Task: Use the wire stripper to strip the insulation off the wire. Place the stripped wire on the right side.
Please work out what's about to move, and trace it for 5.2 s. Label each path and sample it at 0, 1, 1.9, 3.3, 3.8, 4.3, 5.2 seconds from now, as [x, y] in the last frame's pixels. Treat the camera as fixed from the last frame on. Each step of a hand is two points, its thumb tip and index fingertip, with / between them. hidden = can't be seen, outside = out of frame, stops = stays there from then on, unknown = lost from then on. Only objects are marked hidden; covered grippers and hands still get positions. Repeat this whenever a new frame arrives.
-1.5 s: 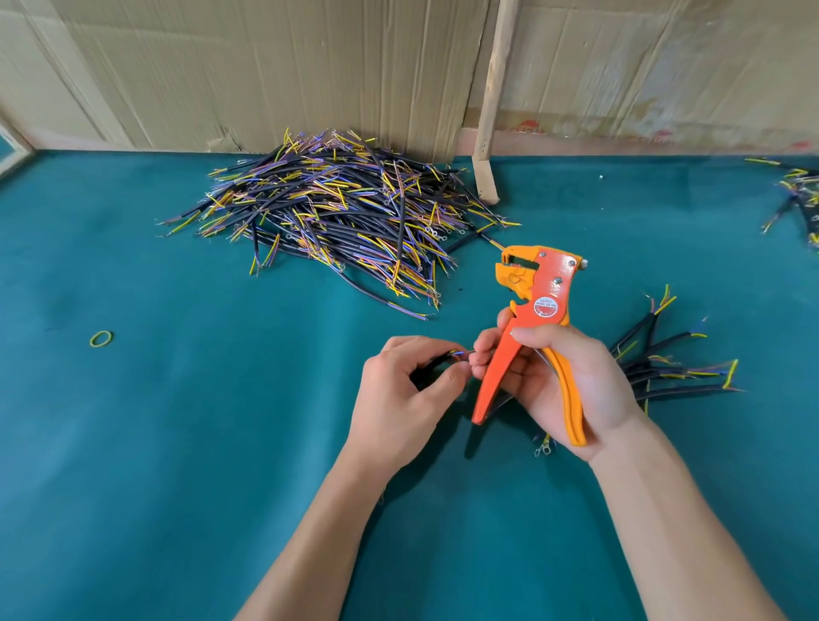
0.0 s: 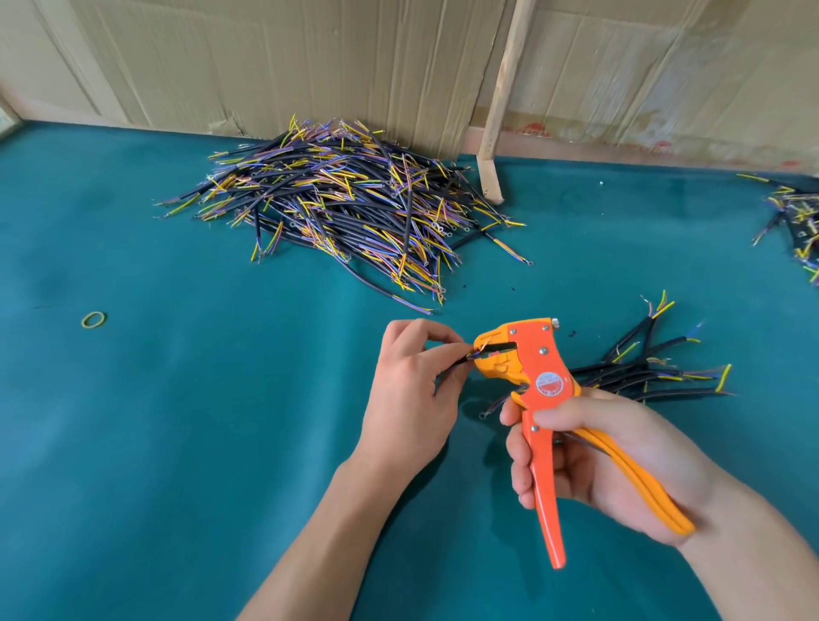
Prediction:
orange wire stripper: [550, 397] [550, 400] [558, 401] hidden hidden [542, 368] [519, 334]
black wire with colored leads: [456, 365] [466, 366] [452, 377] [618, 356] [607, 349] stops
black wire with colored leads: [374, 287] [374, 287] [374, 287] [374, 287] [390, 290] [391, 327] [395, 335]
left hand: [458, 362]/[469, 351] [454, 362]/[462, 359] [459, 372]/[464, 363] [623, 306]/[613, 304] [378, 315]/[382, 299] [389, 328]/[398, 326] [398, 337]/[398, 337]
right hand: [532, 428]/[494, 425] [518, 416]/[494, 426] [522, 412]/[503, 424] unknown

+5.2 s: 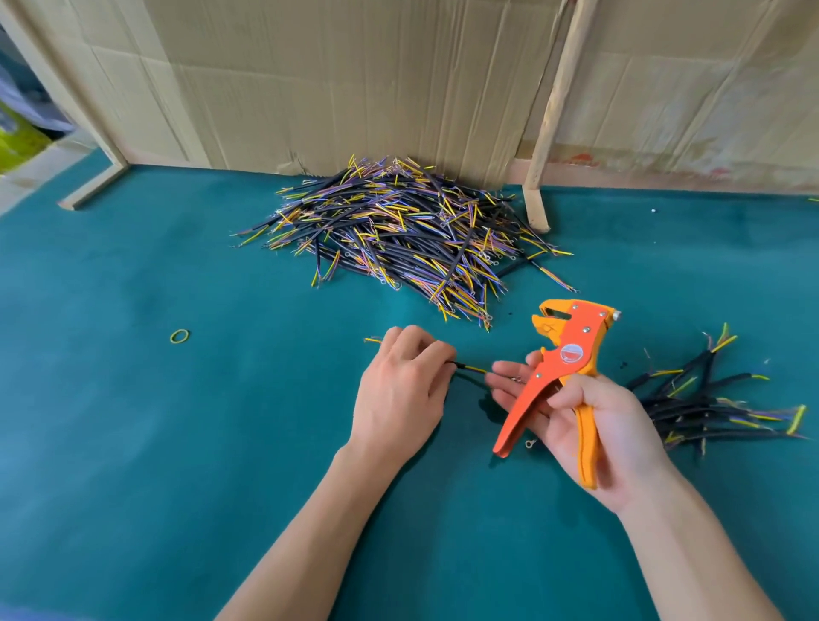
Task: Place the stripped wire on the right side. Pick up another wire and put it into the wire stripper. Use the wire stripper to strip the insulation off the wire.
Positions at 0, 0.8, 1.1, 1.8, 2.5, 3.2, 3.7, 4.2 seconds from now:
orange wire stripper: [568, 365] [579, 364] [582, 363] [573, 366] [586, 363] [616, 362] [544, 377] [593, 363]
black wire with colored leads: [450, 362] [456, 347] [487, 323] stops
black wire with ring terminal: hidden hidden hidden [449, 268] [533, 379] [562, 395] [506, 435] [483, 410]
left hand: [447, 362]/[447, 362] [445, 370]/[453, 339] [450, 310]/[442, 319] [448, 303]/[435, 334] [511, 473]/[478, 493] [524, 476]/[474, 495] [517, 352]/[518, 367] [498, 338]/[478, 341]
right hand: [547, 406]/[524, 362] [552, 406]/[533, 357] [554, 405]/[539, 356] [549, 408]/[524, 361] [567, 403]/[536, 354] [572, 375]/[560, 336] [512, 417]/[488, 369] [557, 381]/[541, 343]

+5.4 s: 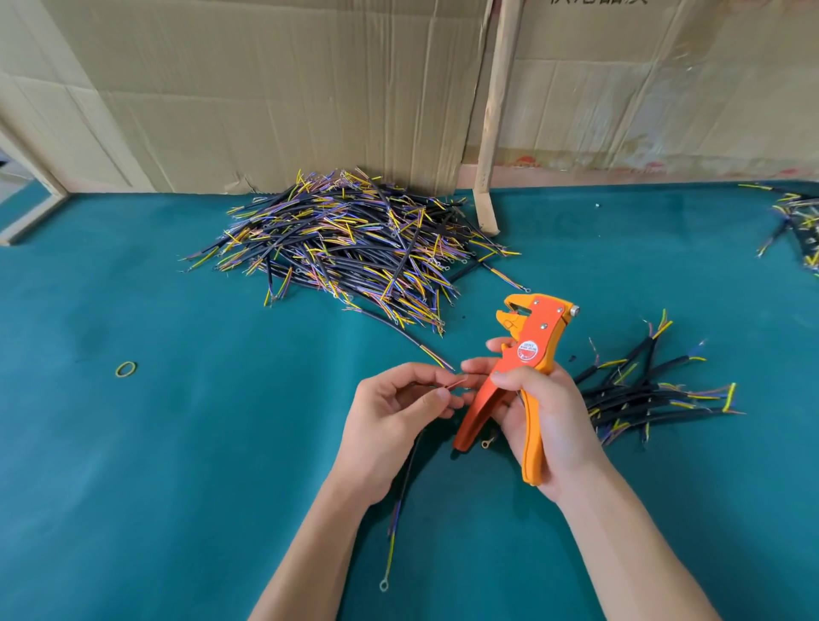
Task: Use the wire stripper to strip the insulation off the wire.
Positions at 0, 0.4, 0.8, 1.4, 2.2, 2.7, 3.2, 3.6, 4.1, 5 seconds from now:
orange wire stripper: [525, 364] [520, 365] [514, 365] [511, 369] [501, 375] [499, 372] [487, 362] [490, 361] [473, 369] [522, 379]
black wire with ring terminal: [408, 471] [401, 471] [400, 476] [405, 485] [407, 487] [400, 495] [401, 503] [390, 498] [378, 495] [407, 463]
left hand: [447, 391]/[455, 382] [440, 387]/[449, 376] [433, 391]/[444, 372] [425, 391]/[440, 388] [420, 386]/[437, 384] [441, 396]/[453, 396] [456, 398]/[453, 405] [444, 401]/[445, 402] [432, 412]/[418, 409] [446, 403]/[442, 386]
right hand: [494, 379]/[487, 346] [489, 381]/[484, 348] [485, 381]/[478, 351] [482, 386]/[473, 355] [476, 392]/[462, 367] [452, 388]/[463, 365] [457, 379]/[461, 357] [454, 375]/[458, 350] [444, 384]/[444, 362] [492, 402]/[487, 375]

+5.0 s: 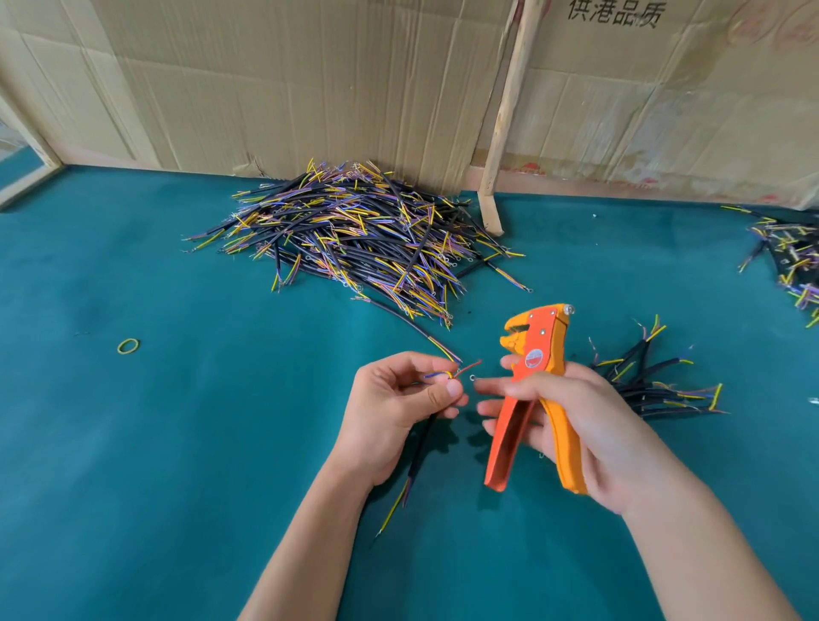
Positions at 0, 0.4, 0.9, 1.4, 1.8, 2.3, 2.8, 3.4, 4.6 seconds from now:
orange wire stripper: [532, 370] [562, 425] [538, 451] [540, 453] [536, 453] [539, 453] [540, 452] [545, 452] [553, 375]
black wire with ring terminal: [422, 446] [421, 445] [414, 467] [412, 471] stops
left hand: [462, 389]/[458, 373] [461, 387]/[461, 376] [459, 391]/[463, 394] stops
right hand: [504, 391]/[498, 366] [538, 455]/[508, 410] [510, 471]/[486, 439] [499, 473]/[482, 451] [505, 476]/[479, 456] [500, 471]/[481, 457] [505, 469]/[483, 465] [494, 468]/[520, 501] [528, 399]/[499, 380]

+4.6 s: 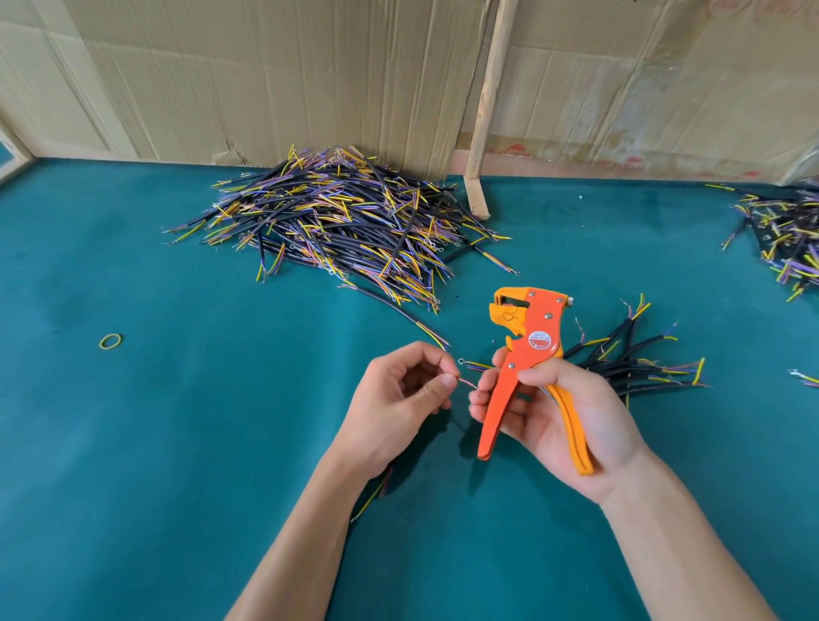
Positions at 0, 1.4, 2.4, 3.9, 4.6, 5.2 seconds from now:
orange wire stripper: [537, 353] [532, 413] [497, 336] [514, 419] stops
black wire with ring terminal: [399, 456] [401, 429] [395, 447] [410, 445] stops
left hand: [455, 377]/[454, 381] [445, 362]/[431, 351] [428, 371]/[420, 385] [436, 365]/[439, 369] stops
right hand: [513, 379]/[485, 361] [505, 452]/[480, 426] [465, 370]/[454, 349] [476, 445]/[460, 436] stops

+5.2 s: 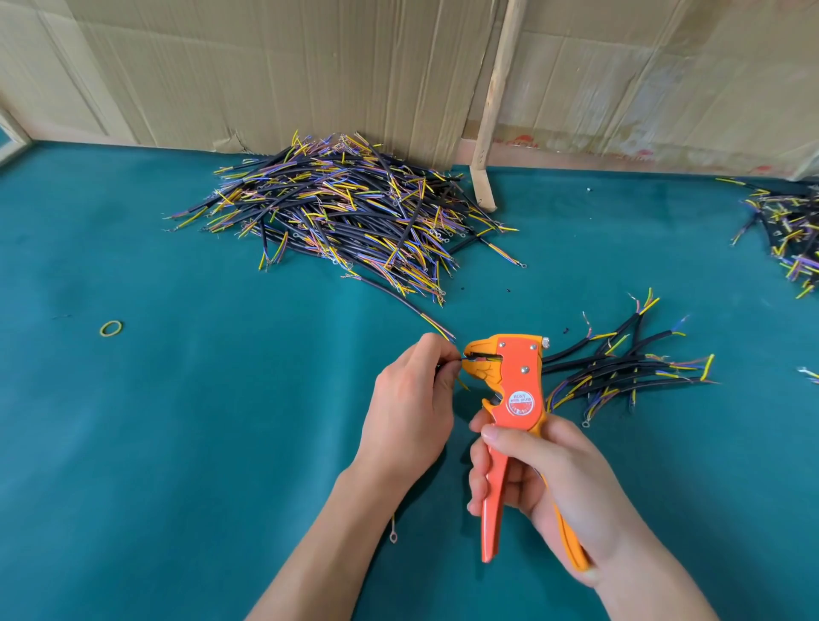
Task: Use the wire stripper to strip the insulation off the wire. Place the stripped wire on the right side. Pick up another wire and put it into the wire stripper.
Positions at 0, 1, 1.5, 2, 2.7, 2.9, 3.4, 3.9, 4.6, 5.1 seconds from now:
orange wire stripper: [520, 416] [552, 405] [557, 352] [622, 399] [584, 386] [541, 380] [559, 344] [535, 324] [525, 326] [519, 330]
black wire with colored leads: [397, 297] [397, 297] [397, 297] [397, 297] [394, 327] [385, 341] [376, 350] [418, 330] [415, 296] [415, 296]
black wire with ring terminal: [416, 438] [416, 436] [423, 443] [547, 372] [520, 395] hidden hidden hidden hidden hidden
black wire with colored leads: hidden hidden hidden hidden hidden hidden hidden hidden [404, 235] [434, 306]
left hand: [445, 361]/[449, 365] [446, 364]/[448, 365] [455, 375]/[465, 377] [547, 323]/[543, 303] [433, 329]/[434, 333] [418, 326]/[423, 331] [412, 323]/[414, 330] [434, 337]/[430, 337] [387, 268]/[385, 297] [453, 373]/[448, 401]
right hand: [480, 439]/[466, 435] [503, 424]/[489, 424] [516, 373]/[504, 356] [579, 414]/[543, 381] [555, 416]/[517, 384] [499, 427]/[483, 385] [516, 364]/[510, 346] [499, 344]/[485, 323] [489, 347]/[480, 330] [479, 352]/[477, 334]

